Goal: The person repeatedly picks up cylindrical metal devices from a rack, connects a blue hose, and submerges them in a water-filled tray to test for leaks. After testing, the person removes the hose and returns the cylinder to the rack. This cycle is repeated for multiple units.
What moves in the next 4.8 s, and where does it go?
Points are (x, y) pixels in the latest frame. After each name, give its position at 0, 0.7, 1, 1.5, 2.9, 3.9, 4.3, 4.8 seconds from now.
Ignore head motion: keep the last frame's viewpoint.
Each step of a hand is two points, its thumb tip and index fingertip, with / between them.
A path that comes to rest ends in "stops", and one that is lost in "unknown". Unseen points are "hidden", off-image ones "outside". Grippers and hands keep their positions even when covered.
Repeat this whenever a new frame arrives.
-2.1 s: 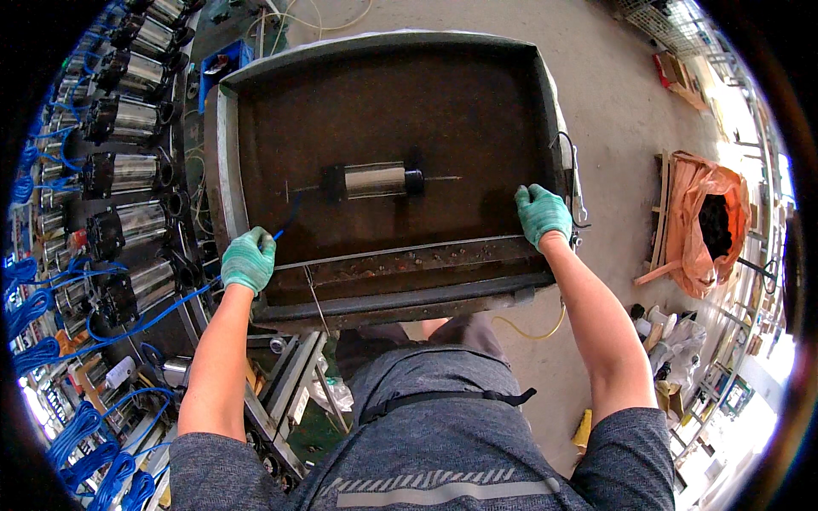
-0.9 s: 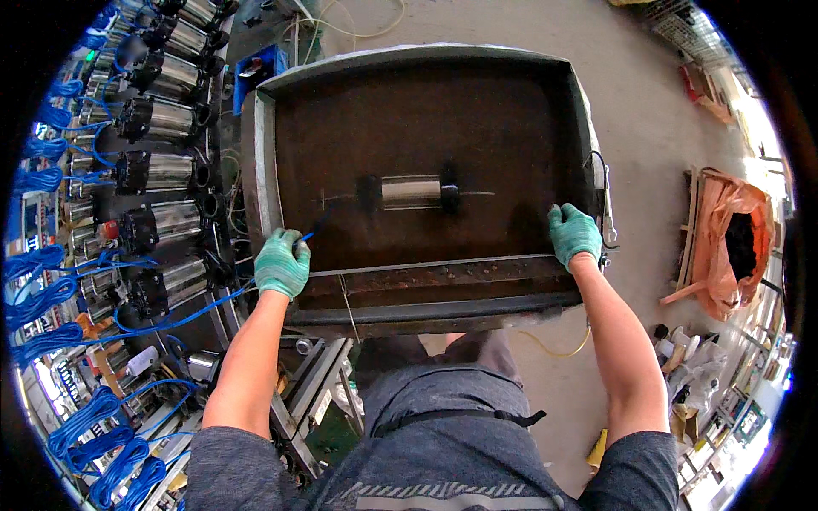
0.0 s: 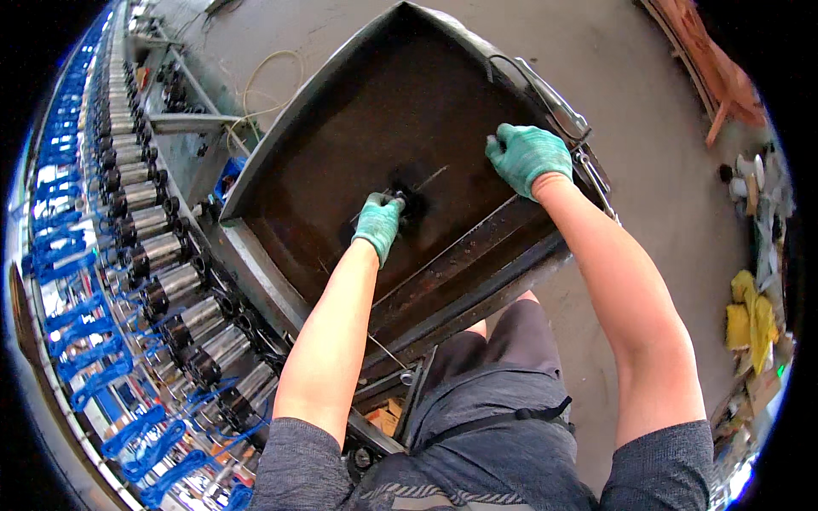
steel cylindrical pump with black ends and blue cable: (394, 208) (383, 218) (381, 225) (381, 229) (320, 289) (414, 330) (422, 310) (419, 319)
metal T-handle rod tool: hidden hidden hidden hidden hidden (347, 403) (348, 389) (364, 358)
metal tube fitting with cross handle: (431, 178) (420, 208) (423, 221) (424, 226) (381, 277) (488, 281) (490, 279) (508, 276)
left hand: (403, 198)/(397, 200) (378, 228)/(367, 235) (381, 243)/(369, 249) (384, 248)/(370, 254) (321, 306)/(298, 326) (490, 330)/(450, 333) (421, 361)/(396, 351) (359, 364)/(354, 349)
right hand: (494, 138)/(507, 145) (491, 139)/(504, 145) (493, 139)/(507, 145) (492, 140)/(504, 143) (435, 212)/(424, 186) (495, 270)/(488, 272) (497, 266)/(493, 260) (440, 301)/(432, 287)

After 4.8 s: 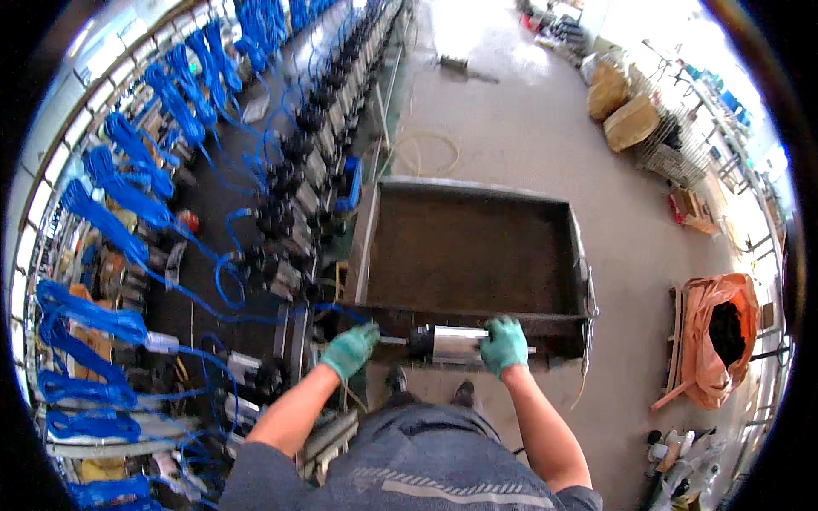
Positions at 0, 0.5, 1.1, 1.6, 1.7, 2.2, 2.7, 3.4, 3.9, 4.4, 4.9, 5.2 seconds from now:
metal T-handle rod tool: (390, 340) (388, 339) (387, 336) (385, 335) (384, 336) (387, 336) (376, 338) (359, 304) stops
metal tube fitting with cross handle: (528, 350) (528, 350) (528, 350) (528, 350) (528, 350) (528, 350) hidden hidden hidden (518, 350) (511, 350) (511, 348)
left hand: (371, 345)/(378, 332) (382, 326)/(377, 332) (377, 324)/(378, 328) (377, 329)/(375, 332) (379, 340)/(374, 329) (377, 336)/(376, 326) (361, 322)/(360, 331) (338, 319)/(332, 299) (370, 359)/(370, 346) (433, 358)/(432, 331) (429, 359)/(425, 329) (431, 359)/(426, 328)
right hand: (487, 337)/(489, 327) (485, 332)/(487, 327) (485, 330)/(486, 327) (484, 330)/(485, 326) (484, 330)/(485, 327) (486, 331)/(486, 327) (495, 333)/(493, 327) (496, 332)/(494, 326) (490, 332)/(491, 324) (520, 360)/(527, 356) (510, 342)/(515, 351) (512, 349)/(511, 352)

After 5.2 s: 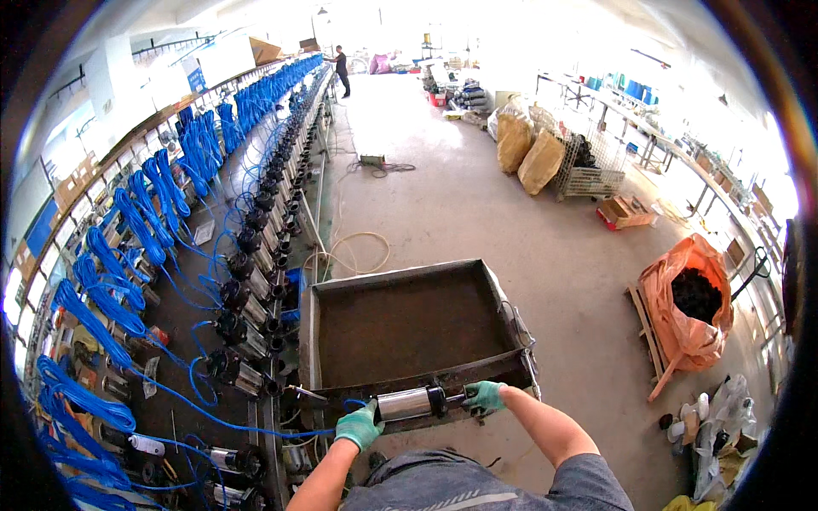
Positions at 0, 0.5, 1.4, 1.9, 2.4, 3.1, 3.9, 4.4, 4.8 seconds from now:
steel cylindrical pump with black ends and blue cable: (405, 405) (406, 404) (403, 405) (450, 386) (468, 378) (464, 382) (417, 396) (458, 387) (463, 384)
metal tube fitting with cross handle: (460, 399) (464, 395) (468, 385) (528, 371) (531, 372) (532, 372) (532, 372) (532, 372) hidden
left hand: (384, 425)/(374, 400) (387, 424)/(373, 399) (353, 411)/(355, 397) (348, 398)/(355, 383) (394, 405)/(402, 387) (371, 392)/(378, 377) (317, 392)/(322, 379) (371, 388)/(377, 372) (368, 393)/(375, 376)
right hand: (462, 399)/(463, 403) (463, 383)/(461, 397) (480, 383)/(476, 380) (536, 381)/(537, 377) (530, 390)/(537, 382) (491, 382)/(492, 375) (461, 387)/(465, 378) (484, 388)/(483, 381) (481, 389)/(483, 379)

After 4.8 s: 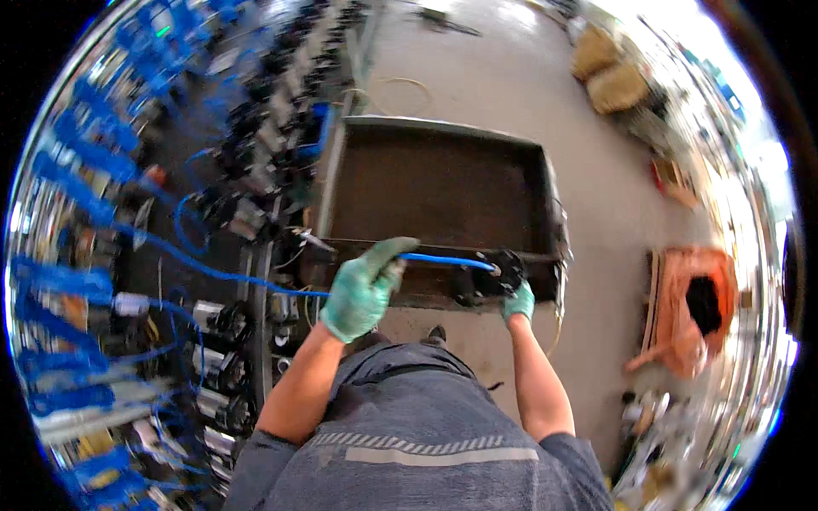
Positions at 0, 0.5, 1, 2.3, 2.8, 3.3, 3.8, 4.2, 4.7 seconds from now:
steel cylindrical pump with black ends and blue cable: (493, 276) (400, 277) (240, 272) (245, 171) stops
steel cylindrical pump with black ends and blue cable: (220, 319) (220, 319) (220, 319) (252, 221) (368, 278) (424, 280) (413, 277) (402, 275) (397, 275)
metal tube fitting with cross handle: hidden hidden hidden hidden hidden hidden hidden (555, 296) (505, 281)
left hand: (396, 265)/(409, 245) (283, 252)/(287, 236) (171, 260)/(173, 252) (220, 205)/(237, 214) (258, 243)/(281, 262) (350, 266)/(355, 285) (369, 282)/(356, 270) (379, 291)/(355, 273) (375, 290)/(353, 273)
right hand: (500, 283)/(504, 273) (472, 278)/(454, 265) (258, 265)/(264, 257) (421, 294)/(419, 296) (421, 294)/(416, 272) (458, 276)/(463, 262) (451, 274)/(464, 254) (546, 309)/(557, 310) (520, 289)/(515, 285)

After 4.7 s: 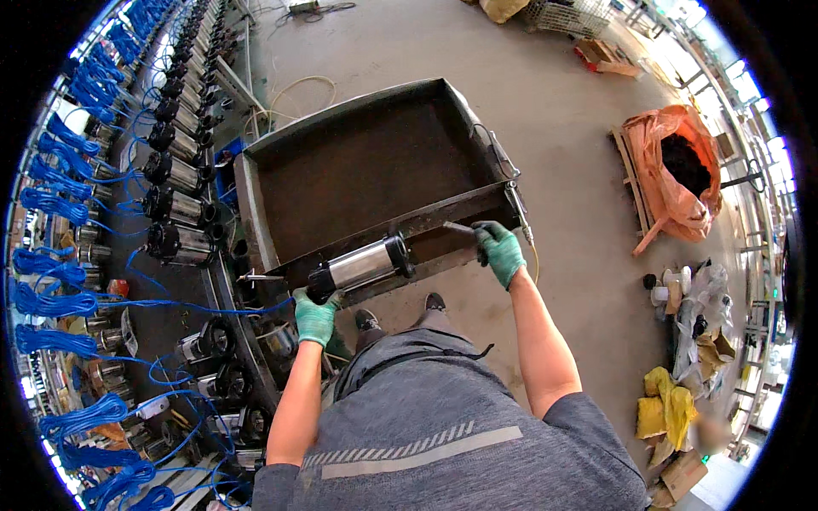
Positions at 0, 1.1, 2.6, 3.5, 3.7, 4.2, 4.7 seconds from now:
metal tube fitting with cross handle: (461, 229) (425, 249) (433, 250) (431, 249) (431, 249) stops
right hand: (479, 230)/(474, 228) (429, 234)/(428, 240) (437, 238)/(436, 247) (430, 236)/(430, 239) (439, 255)/(429, 240) (433, 235)/(431, 243) (439, 231)/(443, 240)

